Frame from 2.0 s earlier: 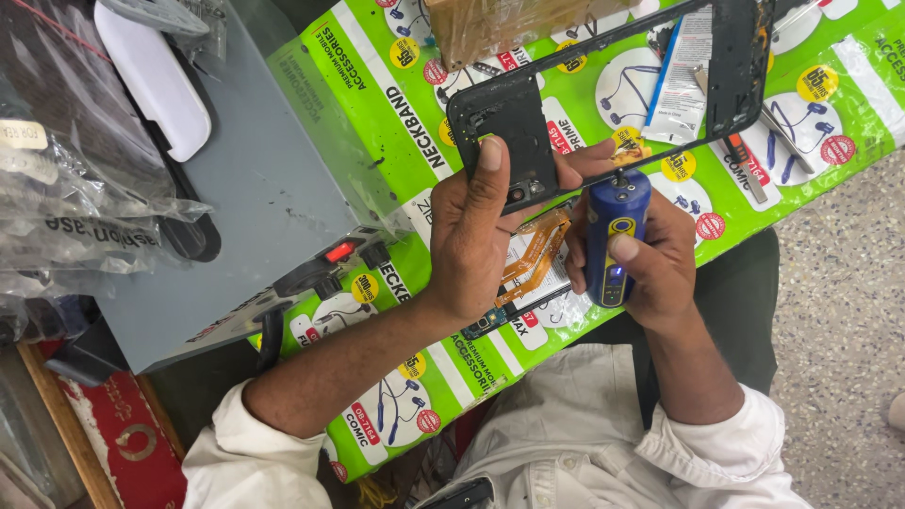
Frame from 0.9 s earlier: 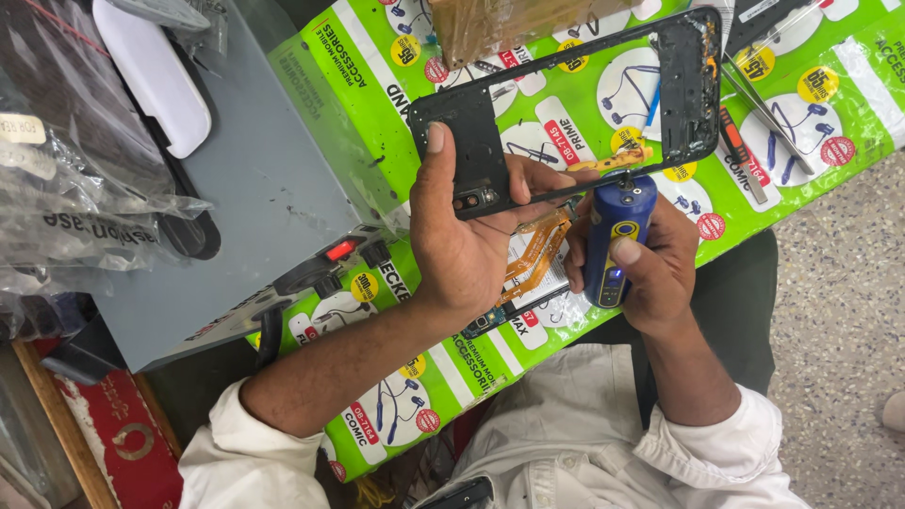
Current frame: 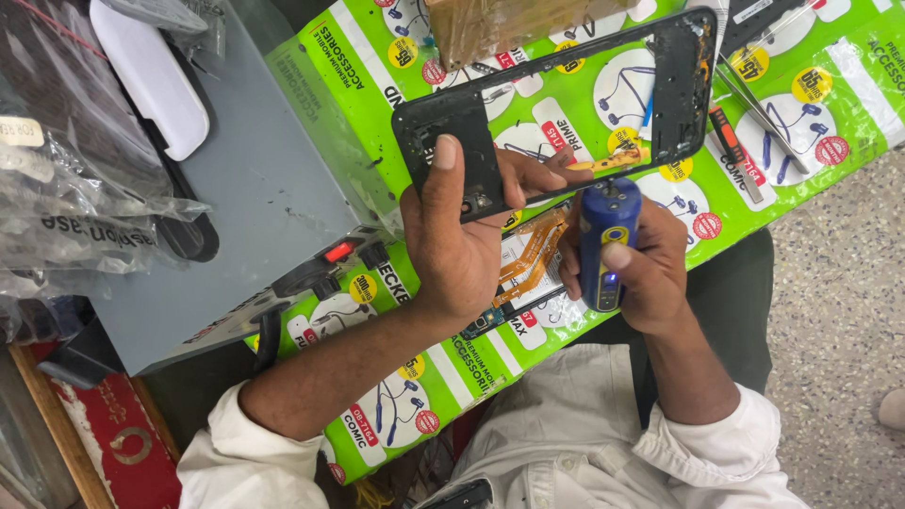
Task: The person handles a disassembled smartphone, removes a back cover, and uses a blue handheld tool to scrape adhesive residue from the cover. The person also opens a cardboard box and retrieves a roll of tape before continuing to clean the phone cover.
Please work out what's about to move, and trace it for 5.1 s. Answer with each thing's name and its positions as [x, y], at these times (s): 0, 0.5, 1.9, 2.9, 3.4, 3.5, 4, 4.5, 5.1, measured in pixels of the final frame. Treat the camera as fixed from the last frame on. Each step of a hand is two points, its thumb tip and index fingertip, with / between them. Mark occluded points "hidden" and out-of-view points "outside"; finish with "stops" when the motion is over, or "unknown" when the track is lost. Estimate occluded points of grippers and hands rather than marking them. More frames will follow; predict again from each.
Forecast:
black phone back cover frame: [554, 117] [549, 119] [536, 115] [547, 115] [549, 115] [547, 116] [540, 120] [539, 122] [533, 121]
left hand: [433, 145]/[509, 203] [416, 140]/[498, 182] [403, 147]/[495, 198] [408, 147]/[502, 178] [400, 148]/[510, 198] [395, 146]/[507, 199] [387, 148]/[501, 200] [384, 153]/[491, 188] [384, 149]/[493, 190]

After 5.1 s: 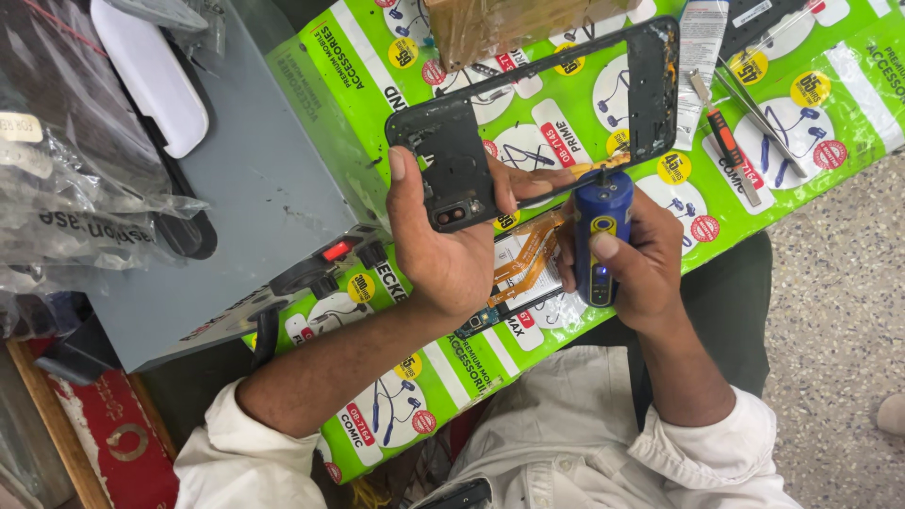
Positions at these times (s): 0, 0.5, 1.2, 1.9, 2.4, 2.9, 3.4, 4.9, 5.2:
blue electric glue remover tool: [601, 239] [607, 235] [667, 217] [605, 245] [640, 229] [610, 245] [603, 246] [610, 250] [610, 242]
left hand: [385, 150]/[494, 192] [385, 150]/[490, 198] [360, 149]/[472, 193] [369, 165]/[498, 206] [377, 152]/[480, 207] [449, 158]/[489, 206] [463, 171]/[501, 224] [449, 166]/[490, 221] [454, 159]/[499, 195]
right hand: [599, 242]/[574, 213] [607, 237]/[581, 206] [700, 204]/[637, 183] [600, 257]/[580, 223] [669, 214]/[620, 192] [612, 262]/[580, 225] [600, 260]/[576, 225] [612, 264]/[578, 231] [634, 249]/[578, 210]

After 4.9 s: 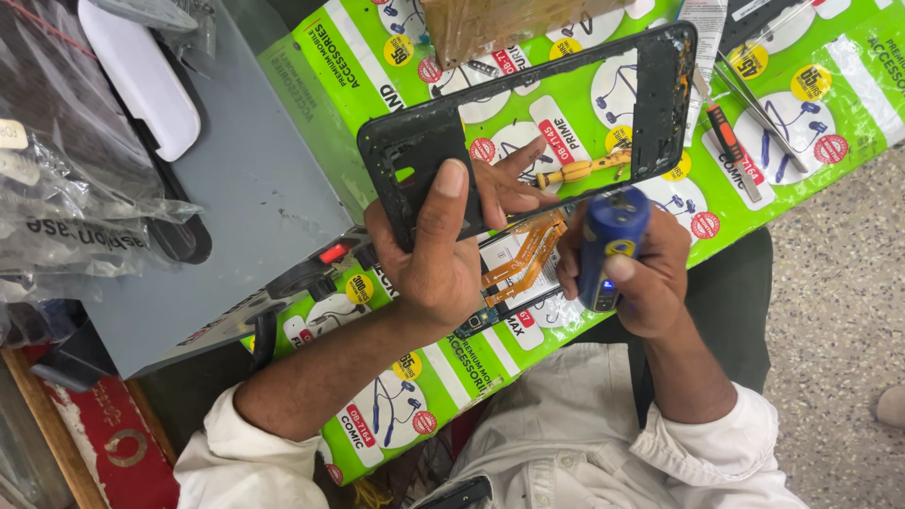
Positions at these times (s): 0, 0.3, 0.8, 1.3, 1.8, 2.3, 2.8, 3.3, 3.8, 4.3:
black phone back cover frame: [527, 134] [526, 123] [497, 74] [547, 125] stops
blue electric glue remover tool: [611, 249] [611, 241] [664, 188] [569, 204] [515, 172] [539, 186] [562, 204] [579, 225] [573, 216] [563, 205]
orange and black craft knife: [720, 126] [720, 126] [720, 126] [720, 126] [708, 127] [638, 155] [626, 175] [636, 193] [626, 197] [676, 197]
left hand: [448, 167]/[490, 222] [453, 160]/[498, 196] [469, 94]/[491, 98] [534, 257]/[499, 175] [550, 185]/[526, 141] [578, 200]/[553, 127] [594, 222]/[573, 141] [611, 243]/[567, 165] [605, 236]/[556, 157] [597, 219]/[551, 144]
right hand: [612, 263]/[578, 230] [635, 248]/[578, 209] [719, 159]/[640, 145] [582, 224]/[560, 141] [682, 131]/[717, 107] [651, 198]/[647, 147] [637, 221]/[633, 172] [627, 232]/[637, 188] [613, 225]/[622, 183] [665, 215]/[674, 178]

